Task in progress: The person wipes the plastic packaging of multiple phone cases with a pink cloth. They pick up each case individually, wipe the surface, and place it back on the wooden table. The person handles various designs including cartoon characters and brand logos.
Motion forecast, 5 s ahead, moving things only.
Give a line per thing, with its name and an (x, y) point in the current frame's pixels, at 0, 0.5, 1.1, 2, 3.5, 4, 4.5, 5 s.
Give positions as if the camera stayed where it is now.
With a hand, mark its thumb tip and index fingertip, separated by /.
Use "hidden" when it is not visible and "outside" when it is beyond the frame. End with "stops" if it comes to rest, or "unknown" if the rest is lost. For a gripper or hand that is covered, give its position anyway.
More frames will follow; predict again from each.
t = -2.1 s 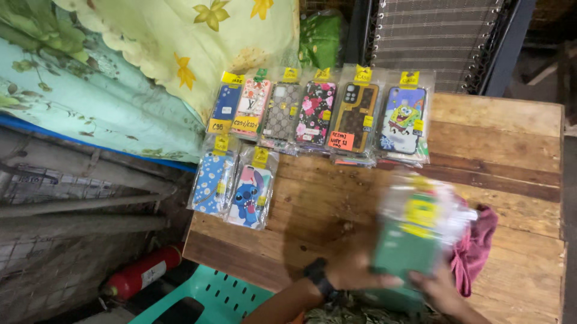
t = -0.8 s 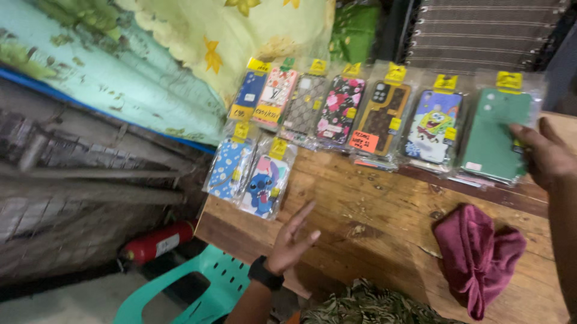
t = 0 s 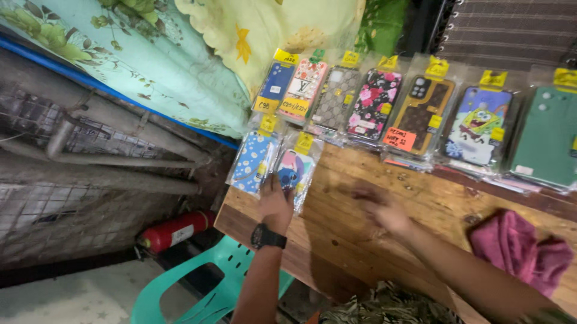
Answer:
stack of packaged phone cases with Stitch case on top: (294, 171) (294, 175) (356, 211) outside hidden hidden outside outside
stack of packaged phone cases with blue daisy case on top: (254, 159) (254, 159) (254, 159) (254, 159) (259, 170) (292, 203) (340, 244) (377, 259)
left hand: (294, 192)/(273, 174) (290, 192)/(279, 176) (341, 248)/(313, 194) (379, 246)/(379, 215) (267, 166)/(267, 154) (294, 205)/(297, 192) (351, 256)/(349, 225) (383, 271)/(384, 240)
right hand: (361, 204)/(357, 187) (293, 178)/(295, 177) (361, 241)/(371, 209) outside (513, 247)/(518, 231) (326, 231)/(331, 208) (357, 272)/(367, 215) (393, 254)/(389, 215)

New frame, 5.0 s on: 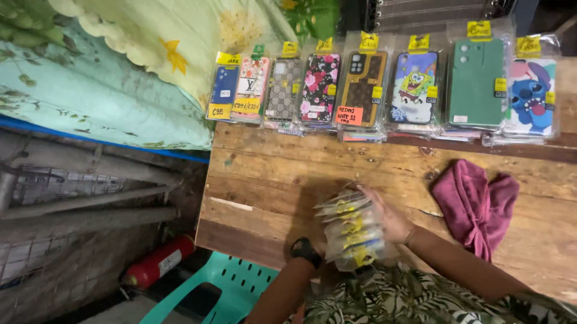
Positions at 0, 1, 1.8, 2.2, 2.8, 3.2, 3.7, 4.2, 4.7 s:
stack of packaged phone cases with blue daisy case on top: (353, 231) outside (562, 87) (564, 93) (567, 101) (572, 81) outside outside (573, 73)
left hand: (362, 241)/(357, 211) (340, 197)/(332, 172) (294, 189)/(284, 174) (299, 185)/(292, 169) (296, 193)/(288, 177) stops
right hand: (367, 222)/(357, 187) (562, 192)/(575, 168) (552, 101)/(568, 84) unknown

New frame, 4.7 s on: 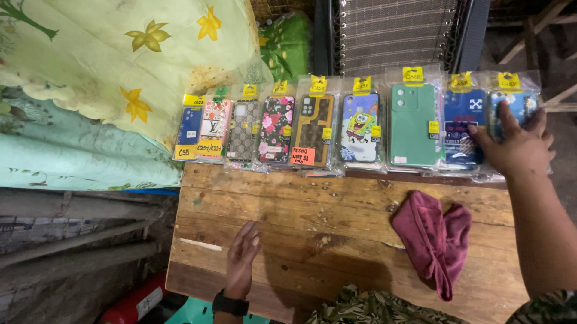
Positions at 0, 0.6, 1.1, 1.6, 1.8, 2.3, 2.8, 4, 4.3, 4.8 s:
stack of packaged phone cases with blue daisy case on top: (513, 115) (514, 115) (516, 135) stops
pink cloth: (433, 239) (433, 239) (433, 239) (431, 233) (431, 235) (412, 248) (390, 264) (365, 228) (372, 214) (202, 231)
left hand: (256, 239)/(251, 222) (254, 239)/(248, 221) (257, 235)/(250, 216) (257, 228)/(230, 209) (253, 222)/(219, 209) (268, 222)/(234, 205) (292, 219)/(260, 197) (378, 244)/(369, 221) (373, 237)/(384, 224) (216, 243)/(211, 227)
right hand: (472, 133)/(504, 106) (474, 131)/(519, 103) (465, 193)/(522, 166) (398, 276)/(415, 240) (398, 273)/(415, 241) (397, 281)/(403, 258) (387, 302)/(381, 282) (411, 270)/(401, 246) (444, 280)/(459, 253) (434, 284)/(451, 257)

